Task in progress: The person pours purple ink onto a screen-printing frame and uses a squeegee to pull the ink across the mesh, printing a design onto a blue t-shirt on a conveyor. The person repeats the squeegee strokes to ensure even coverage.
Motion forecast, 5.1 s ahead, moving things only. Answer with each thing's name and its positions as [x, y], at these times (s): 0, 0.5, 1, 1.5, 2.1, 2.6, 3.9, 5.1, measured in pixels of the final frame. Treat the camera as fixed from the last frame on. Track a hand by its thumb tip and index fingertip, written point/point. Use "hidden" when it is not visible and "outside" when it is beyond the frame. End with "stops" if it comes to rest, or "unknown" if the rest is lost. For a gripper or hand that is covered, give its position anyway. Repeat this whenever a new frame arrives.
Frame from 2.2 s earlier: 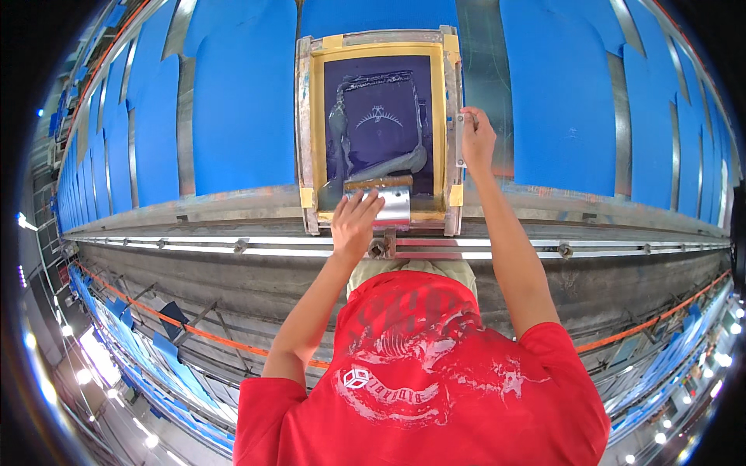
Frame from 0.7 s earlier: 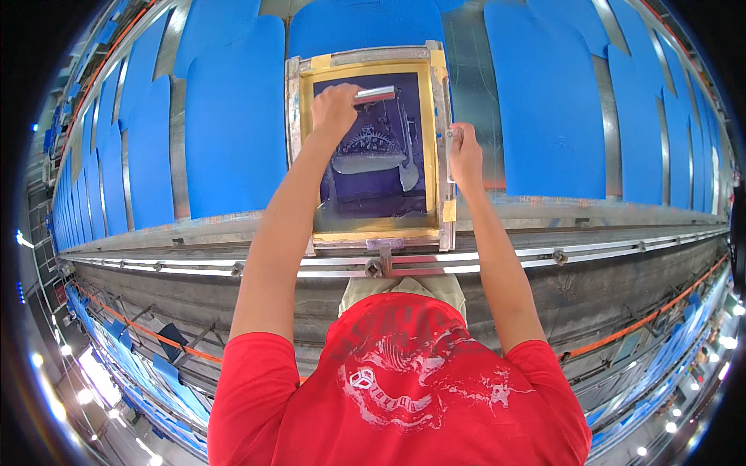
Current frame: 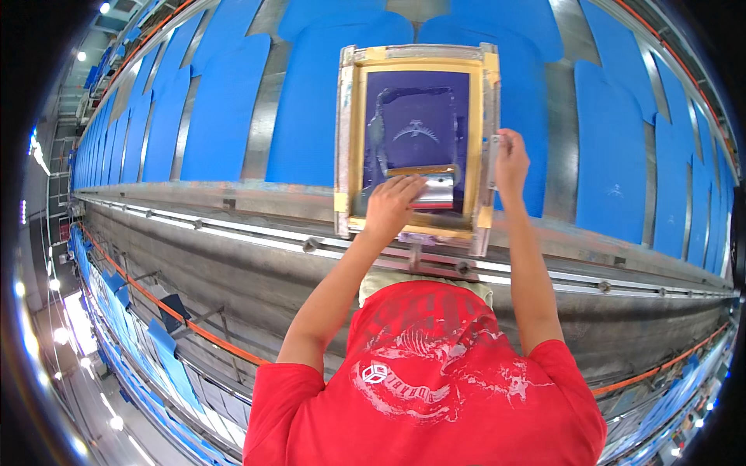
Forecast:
screen-printing frame with purple mesh: [416, 142] [338, 141] [337, 147] [339, 145] [340, 145] [336, 144] [230, 149] [227, 149]
metal-handled squeegee: [421, 190] [323, 200] [336, 105] [338, 133] [336, 119] [332, 189] [220, 175] [217, 165]
left hand: [411, 199]/[422, 182] [312, 215]/[323, 197] [319, 111]/[331, 105] [322, 135]/[334, 127] [323, 123]/[336, 115] [322, 191]/[332, 184] [214, 178]/[221, 170] [211, 163]/[217, 156]
right hand: [504, 138]/[502, 132] [414, 138]/[414, 136] [415, 140]/[415, 138] [416, 142]/[416, 139] [416, 139]/[415, 137] [419, 135]/[419, 132] [271, 138]/[273, 133] [268, 139]/[270, 135]

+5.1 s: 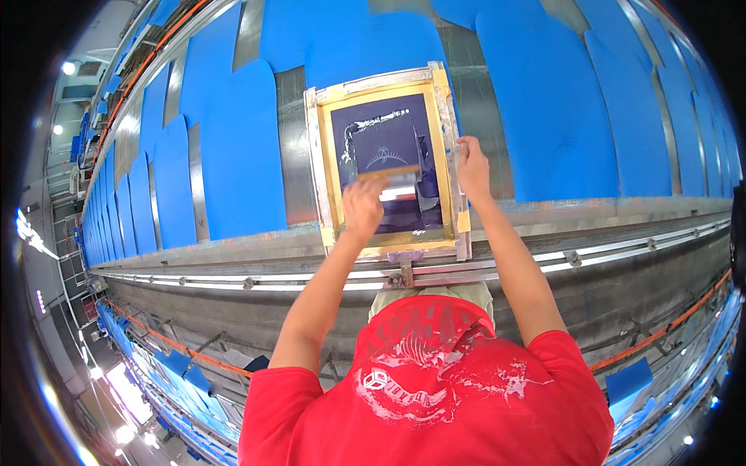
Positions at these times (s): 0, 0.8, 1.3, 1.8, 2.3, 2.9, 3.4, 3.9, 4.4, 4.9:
screen-printing frame with purple mesh: [387, 163] [355, 167] [249, 194] [256, 193] [256, 191] [255, 192] [260, 195] [206, 208] [187, 217] [189, 218]
metal-handled squeegee: [388, 186] [370, 215] [256, 229] [249, 196] [250, 213] [253, 213] [261, 202] [214, 237] [189, 248] [179, 194]
left hand: [374, 184]/[386, 174] [358, 227]/[364, 209] [254, 244]/[254, 228] [241, 203]/[247, 193] [242, 212]/[247, 205] [246, 213]/[251, 205] [254, 207]/[258, 198] [214, 245]/[212, 233] [190, 258]/[188, 249] [174, 200]/[178, 194]
right hand: [464, 146]/[462, 142] [436, 129]/[435, 126] [297, 171]/[297, 167] [302, 170]/[304, 166] [303, 170]/[306, 167] [302, 171]/[304, 167] [306, 169]/[307, 164] [239, 181]/[242, 178] [207, 203]/[208, 199] [208, 202]/[211, 200]

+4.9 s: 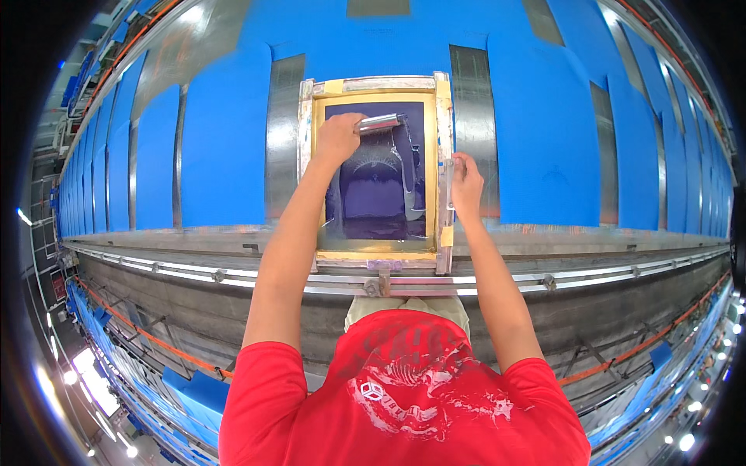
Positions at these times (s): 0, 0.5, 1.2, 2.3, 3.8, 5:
screen-printing frame with purple mesh: [375, 171] [376, 170] [375, 170] [232, 179] [238, 176] [175, 179]
metal-handled squeegee: [372, 125] [375, 145] [373, 125] [232, 218] [233, 199] [184, 221]
left hand: [354, 133]/[366, 125] [360, 150]/[373, 140] [357, 132]/[369, 124] [229, 229]/[231, 216] [226, 200]/[234, 193] [182, 231]/[181, 218]
right hand: [459, 161]/[456, 158] [460, 161]/[457, 157] [458, 158]/[456, 154] [287, 162]/[286, 157] [293, 164]/[294, 159] [206, 150]/[210, 144]

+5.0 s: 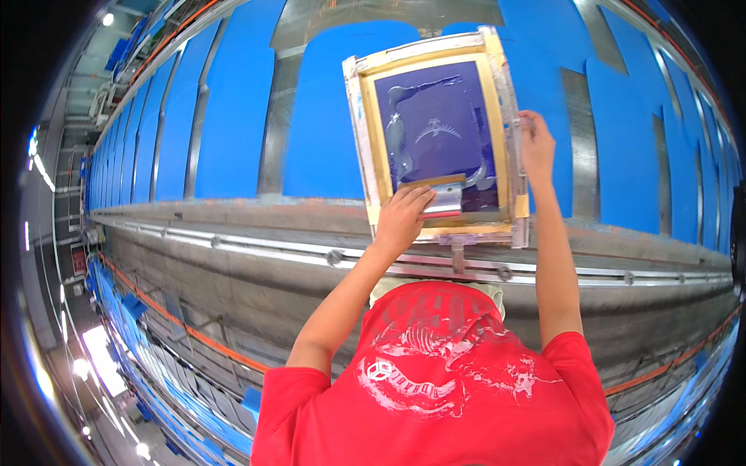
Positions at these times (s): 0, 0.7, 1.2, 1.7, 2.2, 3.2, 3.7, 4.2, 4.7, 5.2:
screen-printing frame with purple mesh: [435, 136] [360, 154] [356, 158] [357, 156] [366, 152] [361, 154] [352, 150] [356, 143] [369, 142] [386, 123]
metal-handled squeegee: [431, 198] [347, 222] [353, 116] [355, 121] [351, 158] [356, 134] [356, 203] [333, 202] [321, 202] [307, 208]
left hand: [417, 212]/[430, 192] [337, 234]/[348, 216] [341, 122]/[351, 114] [338, 128]/[350, 119] [333, 155]/[346, 146] [343, 146]/[357, 135] [345, 219]/[357, 198] [319, 223]/[335, 201] [302, 209]/[316, 195] [299, 210]/[306, 199]
right hand: [523, 120]/[521, 116] [435, 145]/[434, 141] [432, 145]/[432, 141] [432, 145]/[432, 141] [433, 144]/[433, 140] [430, 140]/[429, 135] [430, 138]/[429, 133] [414, 149]/[416, 142] [396, 151]/[396, 145] [391, 154]/[394, 143]

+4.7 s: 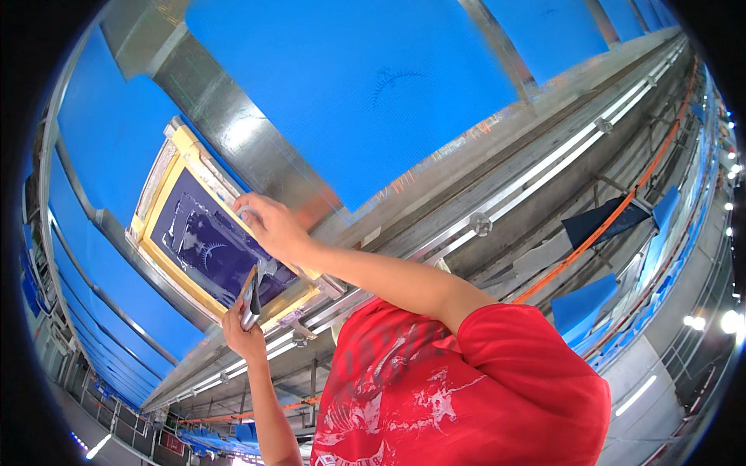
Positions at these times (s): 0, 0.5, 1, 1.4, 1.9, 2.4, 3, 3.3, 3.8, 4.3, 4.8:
screen-printing frame with purple mesh: [218, 239] [209, 206] [211, 206] [213, 213] [216, 208] [216, 203] [216, 202] [208, 213] [217, 253] [223, 242] [231, 235]
metal-handled squeegee: [251, 298] [247, 314] [242, 318] [238, 318] [229, 322] [231, 328] [240, 325] [243, 315] [241, 289] [212, 257] [189, 209]
left hand: [245, 319]/[241, 301] [244, 321]/[239, 310] [239, 323]/[236, 310] [238, 324]/[234, 308] [233, 325]/[229, 309] [236, 329]/[231, 313] [238, 325]/[234, 310] [244, 324]/[237, 309] [243, 311]/[236, 304] [217, 270]/[206, 260] [191, 222]/[189, 210]
right hand: [246, 213]/[241, 206] [246, 227]/[236, 215] [244, 229]/[234, 215] [238, 228]/[231, 219] [235, 230]/[226, 218] [235, 230]/[230, 216] [242, 228]/[233, 213] [243, 225]/[236, 213] [254, 195]/[248, 190] [260, 177]/[255, 172] [267, 171]/[264, 164]

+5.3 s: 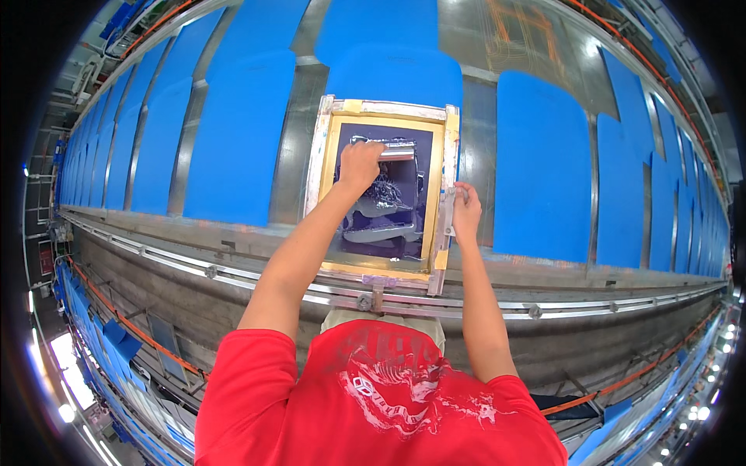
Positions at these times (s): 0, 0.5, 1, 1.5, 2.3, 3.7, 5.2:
screen-printing frame with purple mesh: [382, 193] [387, 192] [382, 190] [264, 177] [249, 180] [249, 178] [177, 178]
metal-handled squeegee: [386, 151] [388, 158] [383, 231] [268, 218] [241, 177] [249, 152] [168, 197]
left hand: [376, 162]/[387, 155] [375, 165]/[386, 159] [372, 235]/[384, 225] [261, 231]/[269, 214] [232, 180]/[241, 173] [238, 158]/[248, 152] [165, 202]/[169, 194]
right hand: [460, 190]/[458, 187] [460, 189]/[458, 185] [464, 184]/[460, 179] [337, 165]/[336, 162] [307, 172]/[309, 170] [307, 172]/[308, 169] [205, 169]/[208, 167]

